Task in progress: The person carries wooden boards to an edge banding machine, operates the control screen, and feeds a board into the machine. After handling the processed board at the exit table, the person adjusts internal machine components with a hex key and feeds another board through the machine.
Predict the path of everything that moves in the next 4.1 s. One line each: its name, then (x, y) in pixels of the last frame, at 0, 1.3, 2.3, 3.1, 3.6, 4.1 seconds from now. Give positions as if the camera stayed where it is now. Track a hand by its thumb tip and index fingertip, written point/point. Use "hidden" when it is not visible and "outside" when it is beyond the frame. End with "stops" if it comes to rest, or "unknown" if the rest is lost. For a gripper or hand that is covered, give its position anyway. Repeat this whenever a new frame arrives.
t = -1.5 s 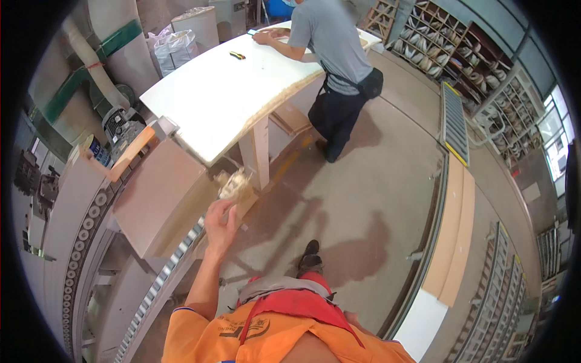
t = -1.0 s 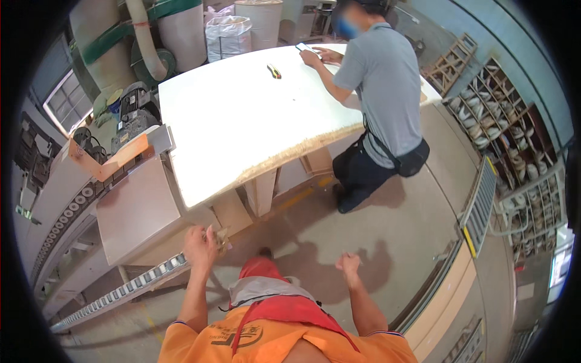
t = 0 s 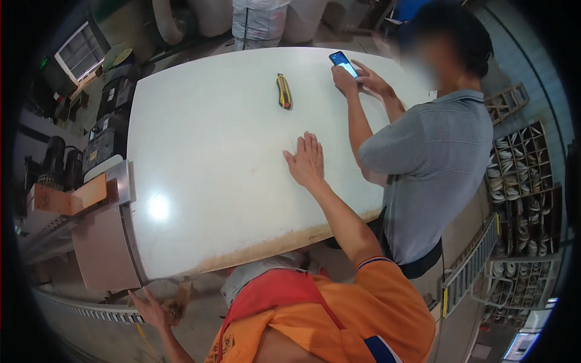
left hand: (145, 292)/(129, 292) (152, 294)/(143, 296) (159, 292)/(142, 296) (160, 293)/(142, 287) (162, 294)/(149, 290) (163, 290)/(147, 288)
right hand: (288, 153)/(303, 138) (310, 127)/(317, 119) (308, 123)/(318, 116) (309, 122)/(318, 115) stops

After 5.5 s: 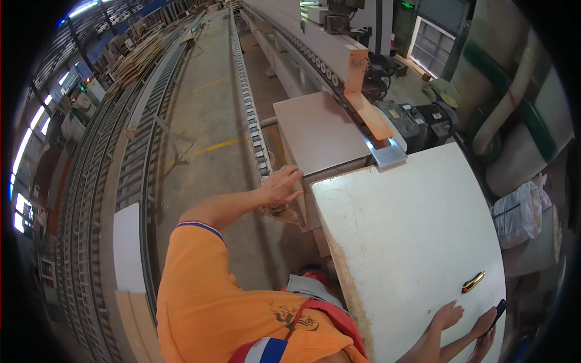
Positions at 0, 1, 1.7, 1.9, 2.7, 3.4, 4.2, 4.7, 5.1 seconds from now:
left hand: (300, 193)/(300, 175) (297, 193)/(299, 176) (295, 192)/(297, 174) (296, 192)/(298, 175) (295, 191)/(297, 175) (295, 191)/(298, 175) (295, 192)/(299, 173) (295, 183)/(293, 166) (309, 146)/(300, 137)

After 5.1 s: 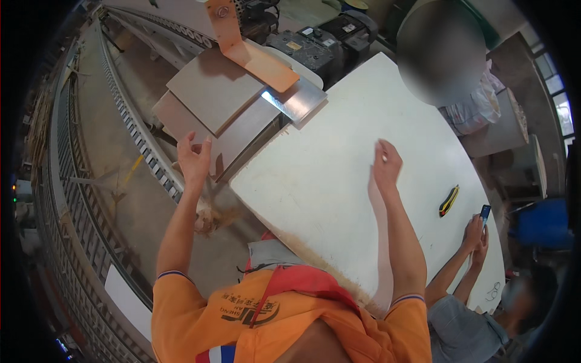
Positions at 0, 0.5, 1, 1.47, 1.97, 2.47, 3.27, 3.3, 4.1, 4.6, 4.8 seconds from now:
square wood-grain board: (216, 90) (249, 113) (339, 161) (398, 271) (413, 278) (415, 279) (418, 287) (418, 286) (416, 320) (409, 335) (415, 337)
left hand: (208, 141)/(194, 134) (237, 149)/(225, 146) (273, 187)/(264, 180) (342, 256)/(340, 239) (355, 258)/(366, 239) (359, 245)/(369, 228) (354, 243)/(362, 226) (350, 242)/(358, 225) (372, 236)/(380, 220) (359, 229)/(354, 211) (353, 227)/(345, 209)
right hand: (379, 148)/(381, 142) (315, 85)/(317, 90) (375, 186)/(370, 200) (394, 301)/(384, 306) (394, 296)/(392, 296) (397, 290)/(390, 292) (418, 280)/(420, 279) (424, 280)/(426, 278) outside outside outside

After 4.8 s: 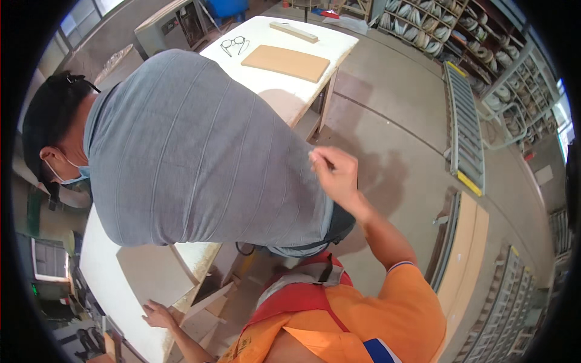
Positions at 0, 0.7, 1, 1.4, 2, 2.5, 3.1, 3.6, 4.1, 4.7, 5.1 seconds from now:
black-framed eyeglasses: (234, 44) (234, 44) (234, 44) (240, 55) (330, 65) (292, 296) (154, 339) (114, 271) (121, 248) (87, 271) hidden
left hand: (149, 302)/(144, 306) (307, 313)/(306, 319) (349, 311)/(358, 315) (342, 307)/(350, 305) (304, 265)/(283, 263) (297, 319)/(283, 317) (169, 360)/(166, 357) (113, 297)/(111, 292) (107, 270)/(107, 265) (90, 320)/(84, 306) (89, 306)/(84, 289)
right hand: (315, 155)/(316, 154) (253, 54)/(248, 49) (243, 53)/(235, 50) (243, 40)/(240, 40) (308, 4)/(298, 3) (250, 281)/(239, 280) (154, 252)/(155, 230) (190, 189)/(197, 185) (130, 226)/(126, 207) (112, 287)/(106, 271) (131, 238)/(121, 225)

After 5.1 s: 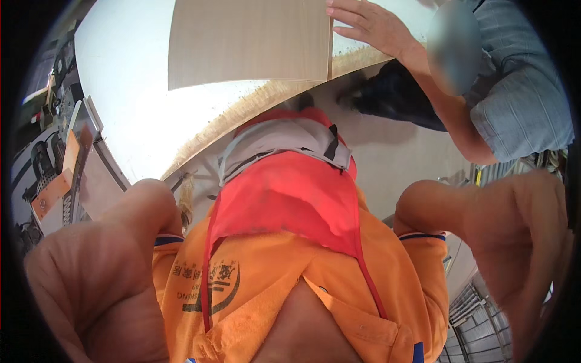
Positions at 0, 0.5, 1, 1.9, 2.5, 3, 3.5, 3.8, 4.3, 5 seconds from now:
square wood-grain board: (250, 38) (254, 43) (251, 48) (252, 35) (253, 28) (255, 24) (254, 29) stops
left hand: (92, 323)/(55, 279) (174, 40)/(165, 28) (189, 45)/(168, 42) (182, 51)/(166, 43) (183, 52)/(167, 42) (184, 53)/(167, 42) (191, 44)/(171, 38) (196, 42)/(173, 38) stops
right hand: (524, 220)/(552, 199) (333, 64)/(330, 65) (327, 63)/(323, 66) (324, 44)/(321, 55) (325, 36)/(323, 50) (326, 35)/(326, 51) (331, 36)/(325, 44) (327, 77)/(323, 84) (325, 80)/(321, 83) (329, 82)/(321, 83)

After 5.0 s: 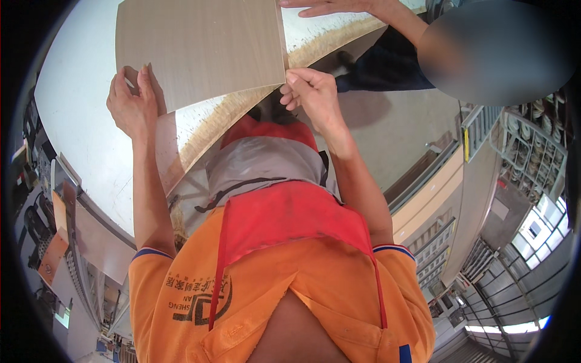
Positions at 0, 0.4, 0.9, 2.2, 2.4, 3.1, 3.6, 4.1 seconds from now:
square wood-grain board: (200, 44) (197, 47) (218, 19) hidden hidden hidden hidden hidden
left hand: (145, 70)/(124, 70) (143, 71)/(124, 71) (189, 82)/(173, 77) (505, 42)/(503, 42) (511, 29)/(509, 28) unknown
right hand: (291, 77)/(282, 80) (299, 99)/(292, 99) (375, 122)/(369, 121) (455, 127)/(454, 128) (477, 70)/(477, 72) (478, 5)/(478, 6) unknown

